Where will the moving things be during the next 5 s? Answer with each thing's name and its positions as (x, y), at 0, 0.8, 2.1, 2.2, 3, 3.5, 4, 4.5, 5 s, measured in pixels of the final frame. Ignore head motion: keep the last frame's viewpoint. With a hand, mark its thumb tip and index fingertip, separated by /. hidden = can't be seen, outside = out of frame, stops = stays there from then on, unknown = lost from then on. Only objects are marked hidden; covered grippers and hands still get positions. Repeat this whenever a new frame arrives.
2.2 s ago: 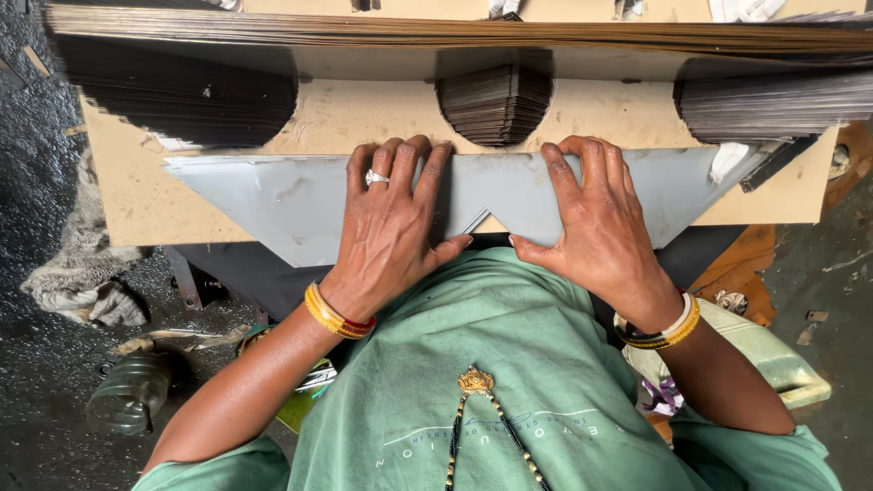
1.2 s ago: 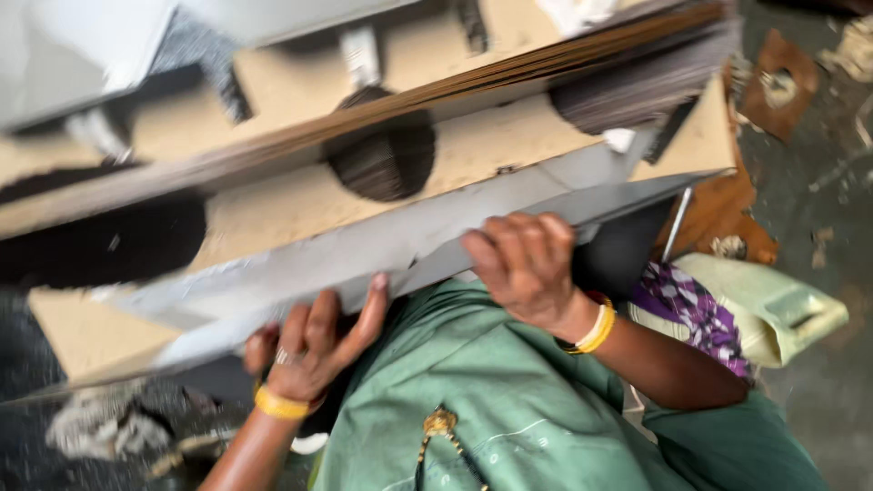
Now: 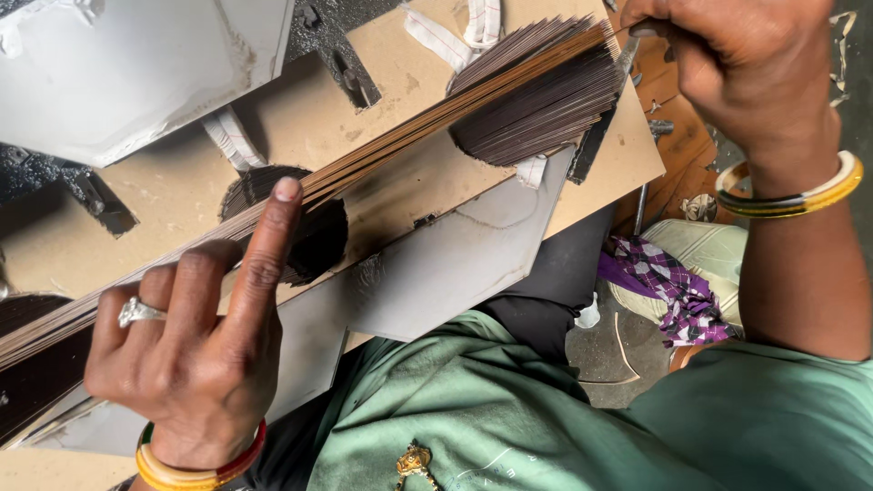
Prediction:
notched grey steel lamination sheet: (334, 199) (289, 200) (297, 193) (295, 183) hidden hidden hidden hidden hidden
notched grey steel lamination sheet: (345, 299) (345, 299) (345, 299) (345, 299) (345, 299) (345, 299) (339, 297) (342, 355) (279, 272)
left hand: (223, 236)/(279, 178) (210, 263)/(195, 246) (226, 239)/(227, 219) (228, 243)/(218, 212) (213, 246)/(90, 146) (327, 370)/(248, 300) (341, 374)/(264, 310) (294, 408)/(292, 407) outside
right hand: (679, 37)/(664, 38) (617, 24)/(599, 28) (618, 21)/(603, 23) (612, 20)/(600, 26) (401, 203)/(332, 103) (395, 279)/(374, 211) (367, 340)/(346, 268) (441, 319)/(426, 296) (496, 219)/(495, 210)

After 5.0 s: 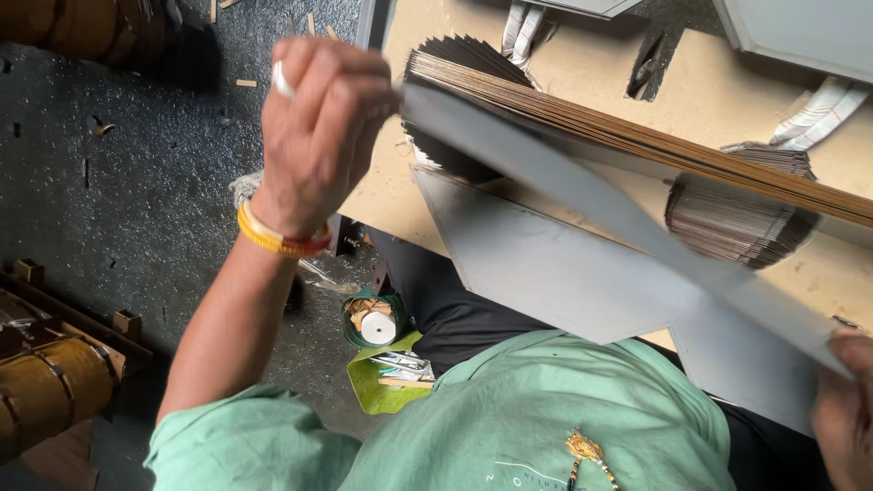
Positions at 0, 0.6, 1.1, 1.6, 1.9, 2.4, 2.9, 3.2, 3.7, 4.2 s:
notched grey steel lamination sheet: (655, 243) (668, 182) (672, 218) (687, 189) (711, 194) (744, 203) hidden hidden hidden hidden
left hand: (406, 94)/(386, 89) (392, 56)/(378, 46) (390, 54)/(375, 54) (373, 50)/(351, 48) (362, 92)/(348, 74) (381, 111)/(374, 97) (487, 151)/(541, 36) (589, 184)/(678, 44) (633, 302)/(712, 268) (635, 351)/(654, 269)
right hand: (823, 376)/(835, 369) (833, 319)/(832, 313) (825, 318)/(831, 307) (823, 272)/(828, 281) outside outside outside (866, 279)/outside (745, 355)/(840, 299) (677, 373)/(755, 311)

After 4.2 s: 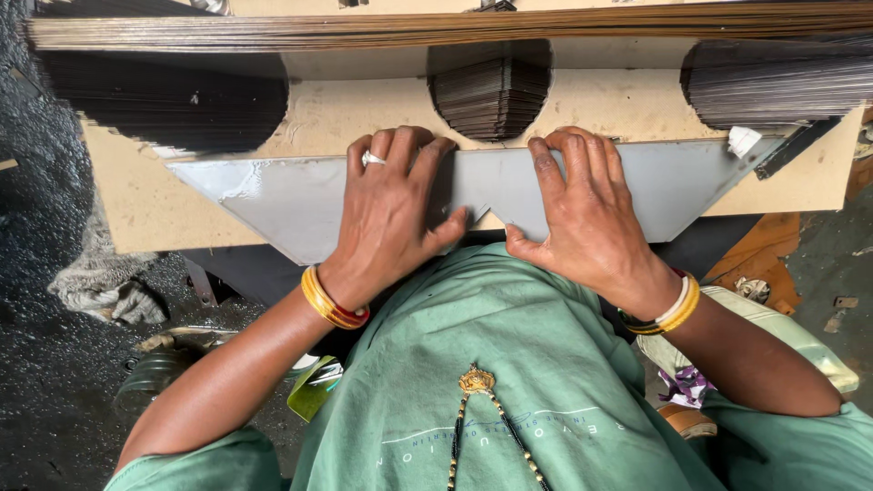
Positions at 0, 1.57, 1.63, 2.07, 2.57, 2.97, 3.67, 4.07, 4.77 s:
notched grey steel lamination sheet: (488, 177) (572, 85) (567, 84) (581, 85) (515, 57) (498, 60) hidden hidden hidden
left hand: (467, 226)/(444, 144) (530, 51)/(627, 2) (545, 33)/outside (574, 36)/outside (521, 24)/(532, 7) (488, 26)/(496, 18) (459, 63)/outside (480, 216)/(485, 110) (464, 217)/(452, 134)
right hand: (511, 229)/(536, 143) outside outside outside (863, 58)/(855, 60) (844, 58)/(837, 57) (711, 111)/outside (619, 181)/(667, 111) (509, 219)/(546, 138)

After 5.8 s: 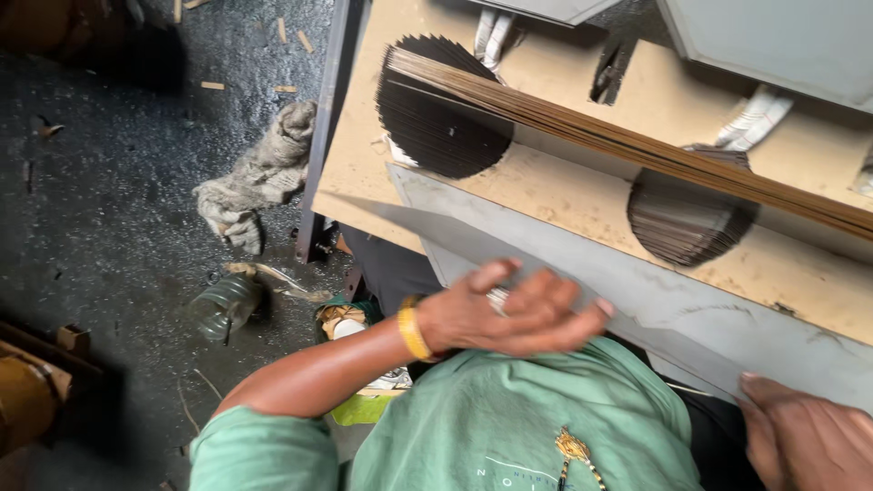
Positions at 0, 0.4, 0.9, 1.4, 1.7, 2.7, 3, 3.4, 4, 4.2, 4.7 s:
notched grey steel lamination sheet: (621, 323) (622, 231) (641, 177) (651, 171) (641, 171) (652, 177) (654, 172) (654, 168) (645, 168) (662, 176) (707, 197)
left hand: (554, 305)/(581, 292) (360, 67)/(337, 67) (323, 44)/(309, 23) (328, 24)/(311, 23) (320, 24)/(308, 11) (297, 14)/outside (387, 90)/(359, 80) (390, 92)/(365, 77) (390, 87)/(332, 65) (366, 76)/(330, 38) (370, 111)/(356, 84)
right hand: (752, 399)/(756, 386) (766, 352)/(765, 339) (776, 280)/(760, 282) (765, 267)/(773, 274) (752, 266)/(768, 258) (769, 258)/(795, 252) (760, 258)/(800, 257) (766, 267)/(795, 272) (790, 263)/(803, 263) (801, 254)/(823, 252) (840, 268)/outside

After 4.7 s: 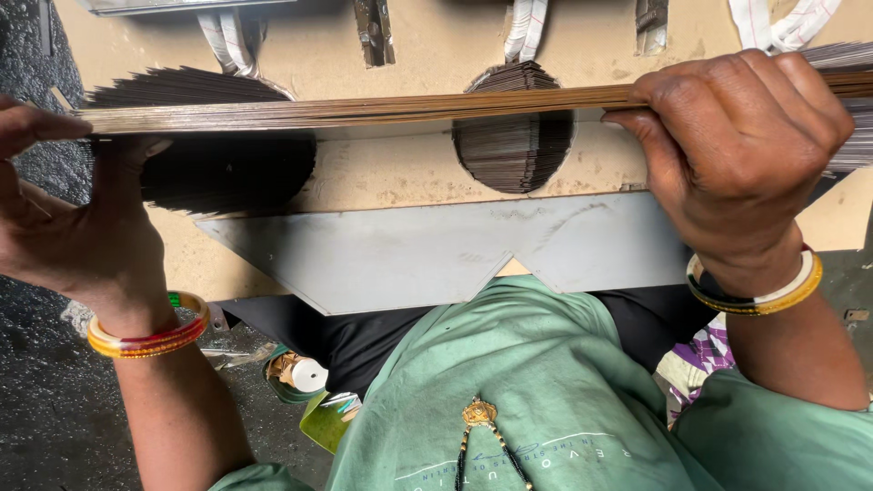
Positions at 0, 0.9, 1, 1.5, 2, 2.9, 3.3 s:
notched grey steel lamination sheet: (513, 226) (513, 226) (513, 226) (513, 226) (513, 226) (515, 257) (522, 266)
left hand: (140, 161)/(91, 141) (152, 140)/(104, 127) (153, 143)/(114, 130) (242, 140)/(219, 135) (449, 250)/(414, 188) (487, 302)/(474, 244) (411, 282)/(433, 247)
right hand: (645, 127)/(664, 118) (637, 120)/(639, 99) (669, 116)/(651, 102) (668, 114)/(666, 121) (591, 230)/(603, 183) (541, 301)/(586, 242) (723, 270)/(718, 254)

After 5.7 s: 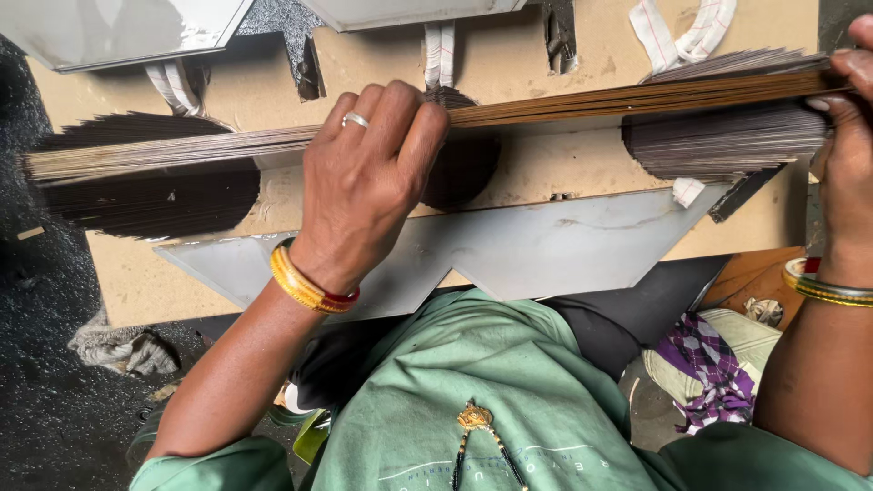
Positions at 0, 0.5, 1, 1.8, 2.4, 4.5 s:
notched grey steel lamination sheet: (452, 240) (452, 240) (452, 240) (429, 247) (420, 306) (310, 135)
left hand: (423, 132)/(426, 118) (440, 155)/(421, 11) (439, 271)/(447, 202) (420, 300)/(389, 218) (409, 303)/(427, 290) outside
right hand: (836, 91)/(841, 58) (672, 152)/(769, 56) (560, 236)/(593, 177) (457, 282)/(475, 209) (495, 301)/(524, 265) (521, 155)/(517, 154)

